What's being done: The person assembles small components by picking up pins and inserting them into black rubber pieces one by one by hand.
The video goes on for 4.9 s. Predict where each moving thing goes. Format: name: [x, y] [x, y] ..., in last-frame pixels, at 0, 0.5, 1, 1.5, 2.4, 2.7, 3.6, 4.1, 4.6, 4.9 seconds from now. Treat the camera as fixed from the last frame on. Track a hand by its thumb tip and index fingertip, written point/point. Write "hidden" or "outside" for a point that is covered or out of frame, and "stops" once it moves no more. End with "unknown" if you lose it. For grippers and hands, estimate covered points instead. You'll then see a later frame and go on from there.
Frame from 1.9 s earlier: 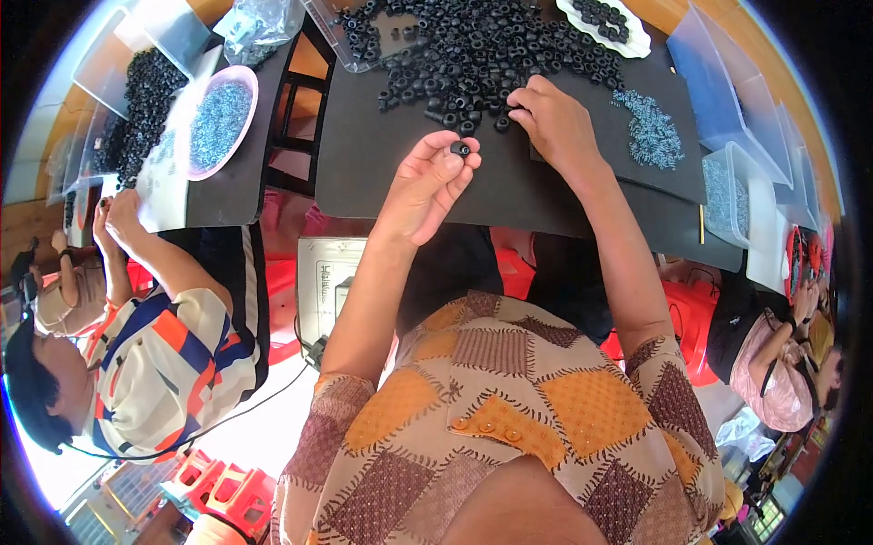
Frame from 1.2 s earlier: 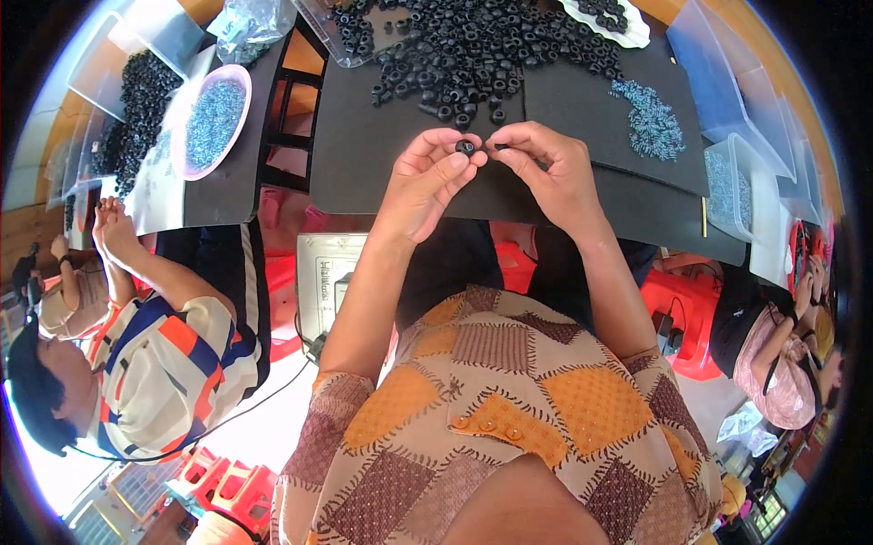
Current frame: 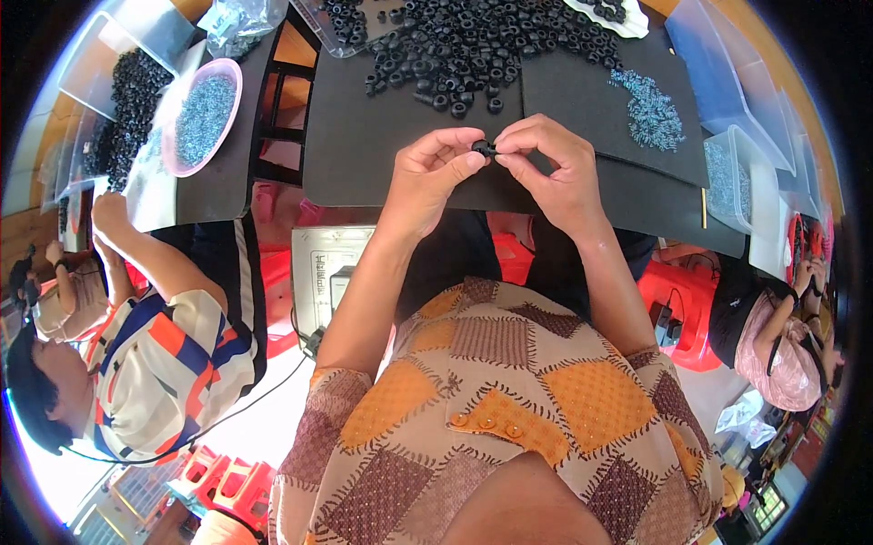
black rubber cap: [480, 147] [486, 155] [492, 160] [489, 165] [488, 166] [486, 166] [492, 170] [496, 177] [515, 185] [520, 184]
small black ring insert: [492, 150] [497, 156] [500, 162] [497, 169] hidden hidden hidden hidden hidden hidden
left hand: [475, 159]/[477, 134] [481, 164]/[486, 142] [486, 167]/[492, 147] [484, 174]/[486, 153] [482, 173]/[485, 157] [480, 174]/[483, 159] [489, 181]/[487, 164] [491, 187]/[491, 171] [510, 193]/[510, 180] [516, 193]/[515, 181]
right hand: [504, 157]/[503, 149] [507, 168]/[508, 161] [513, 170]/[515, 159] [500, 178]/[505, 164] [497, 179]/[505, 161] [494, 177]/[499, 159] [497, 177]/[503, 170] [553, 164]/[556, 202] [542, 178]/[562, 211] [596, 155]/[592, 187]

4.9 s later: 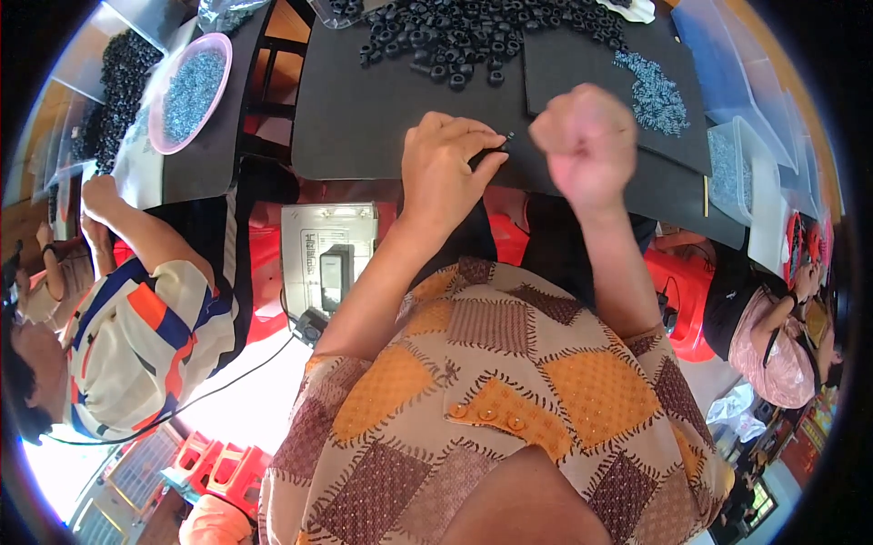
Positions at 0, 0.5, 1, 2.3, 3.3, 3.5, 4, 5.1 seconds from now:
black rubber cap: [503, 146] [507, 139] [508, 140] [469, 100] [444, 99] [443, 98] [452, 96] [483, 118]
small black insert: hidden hidden hidden hidden hidden hidden [501, 80] [497, 120]
left hand: [500, 155]/[499, 143] [500, 154]/[498, 140] [500, 154]/[499, 137] [450, 107]/[467, 93] [428, 106]/[450, 97] [427, 106]/[450, 95] [435, 103]/[464, 96] [478, 126]/[481, 116]
right hand: [578, 105]/[576, 141] [545, 111]/[550, 109] [522, 140]/[521, 132] [490, 105]/[492, 96] outside outside [512, 77]/[503, 71] [505, 127]/[512, 117]

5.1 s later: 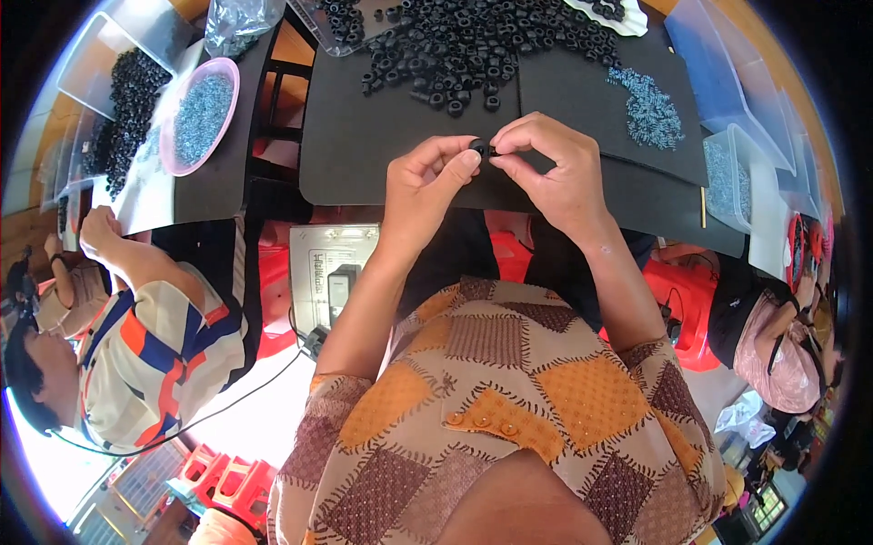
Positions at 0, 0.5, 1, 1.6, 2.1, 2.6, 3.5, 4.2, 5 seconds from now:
left hand: [473, 156]/[476, 145] [460, 166]/[458, 151] [460, 168]/[460, 153] [471, 173]/[464, 158] [475, 175]/[468, 163] [475, 169]/[469, 155] [463, 153]/[476, 154] [463, 148]/[486, 157] [471, 159]/[489, 141]
right hand: [499, 156]/[505, 147] [475, 161]/[479, 144] [478, 167]/[478, 149] [482, 145]/[493, 154] [477, 128]/[489, 166] [471, 132]/[489, 165] [480, 174]/[468, 142] [479, 171]/[481, 148] unknown

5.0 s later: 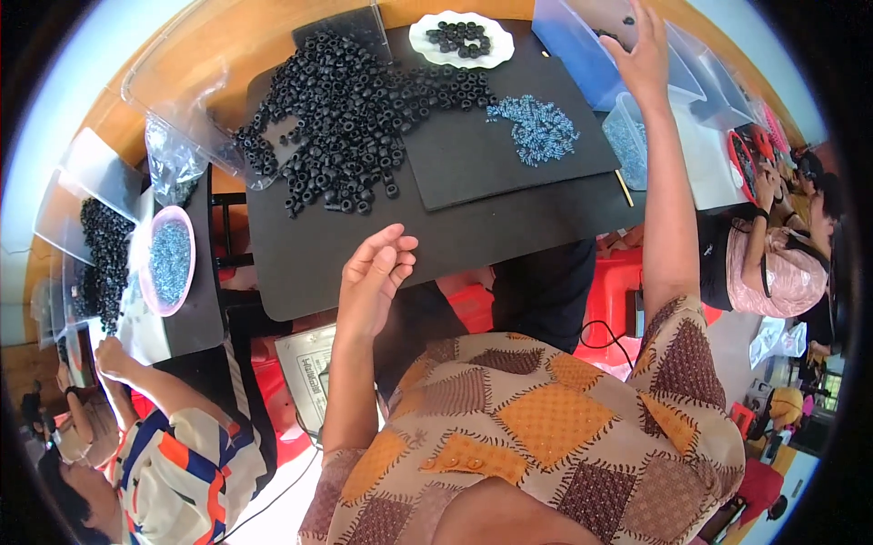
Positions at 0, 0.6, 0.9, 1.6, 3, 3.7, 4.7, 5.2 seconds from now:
black rubber cap: hidden hidden hidden [400, 168] [404, 243] [384, 243] [370, 236] [371, 237]
small blue metal pin: hidden hidden hidden hidden [404, 244] [387, 241] [373, 235] [373, 236]
left hand: [387, 249]/[398, 227] [389, 253]/[397, 230] [388, 254]/[398, 231] [392, 249]/[394, 221] [412, 253]/[401, 235] [392, 254]/[382, 238] [370, 247]/[366, 226] unknown
right hand: [607, 33]/[625, 3] [488, 120]/[489, 117] [471, 118]/[473, 116] [412, 171]/[407, 159] [409, 244]/[408, 240] [404, 182]/[396, 168] [398, 167]/[395, 161] [395, 198]/[393, 190]

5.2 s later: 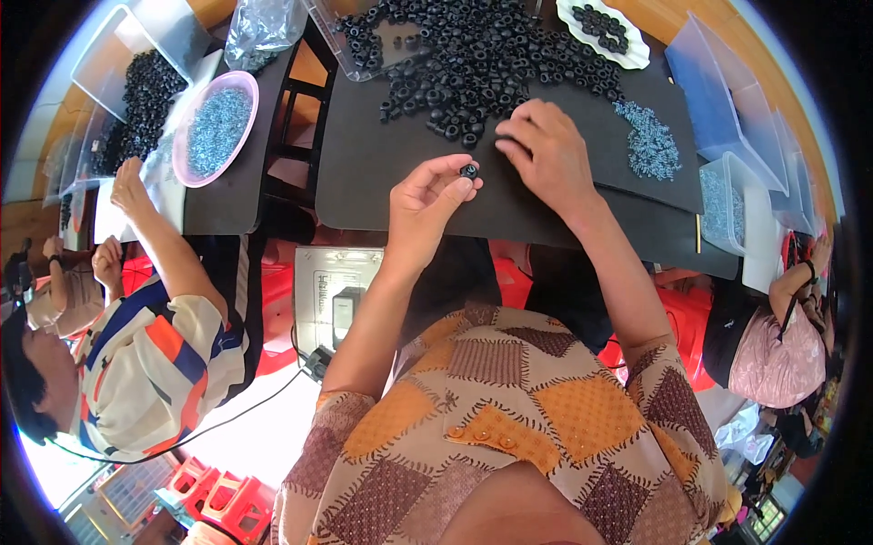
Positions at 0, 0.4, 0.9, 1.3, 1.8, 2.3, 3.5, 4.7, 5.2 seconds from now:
black rubber cap: [470, 170] [470, 170] [469, 172] [464, 170] [471, 180] [474, 183] [483, 190] [481, 202] [476, 183]
small blue metal pin: [472, 170] [471, 170] [473, 172] [467, 171] hidden hidden hidden [482, 202] [475, 183]
small black ring insert: hidden hidden hidden [487, 164] [493, 182] [490, 183] [497, 188] [521, 192] [507, 187]
right hand: [505, 143]/[507, 134] [499, 116]/[507, 109] [501, 164]/[499, 154] [499, 166]/[495, 156] [496, 188]/[498, 178] [493, 191]/[496, 181] [498, 198]/[500, 187] [517, 201]/[519, 190] [499, 197]/[499, 186]

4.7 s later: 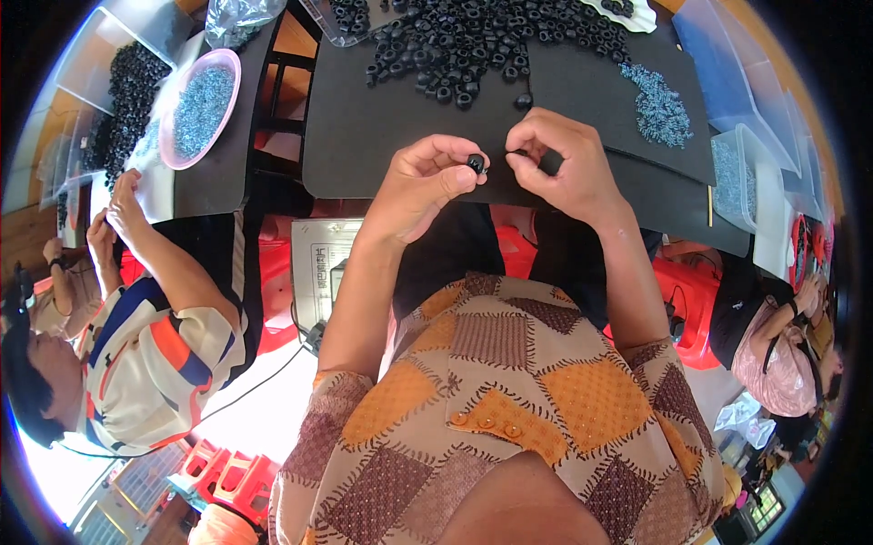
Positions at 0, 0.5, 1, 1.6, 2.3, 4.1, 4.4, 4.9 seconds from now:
black rubber cap: [475, 163] [469, 143] [479, 148] [486, 151] [481, 146] [494, 153] stops
small blue metal pin: [476, 163] [467, 143] [482, 148] [489, 151] hidden hidden [507, 156] [506, 151]
left hand: [466, 174]/[471, 150] [459, 155]/[464, 129] [477, 163]/[474, 136] [483, 166]/[480, 139] [477, 160]/[476, 135] [489, 162]/[486, 141] [487, 164]/[486, 143] [481, 159]/[483, 136]
right hand: [514, 162]/[516, 150] [494, 157]/[494, 146] [498, 159]/[500, 145] [504, 162]/[507, 151] [496, 156]/[492, 141] [512, 164]/[516, 155] [515, 162]/[526, 142] [515, 156]/[514, 140]

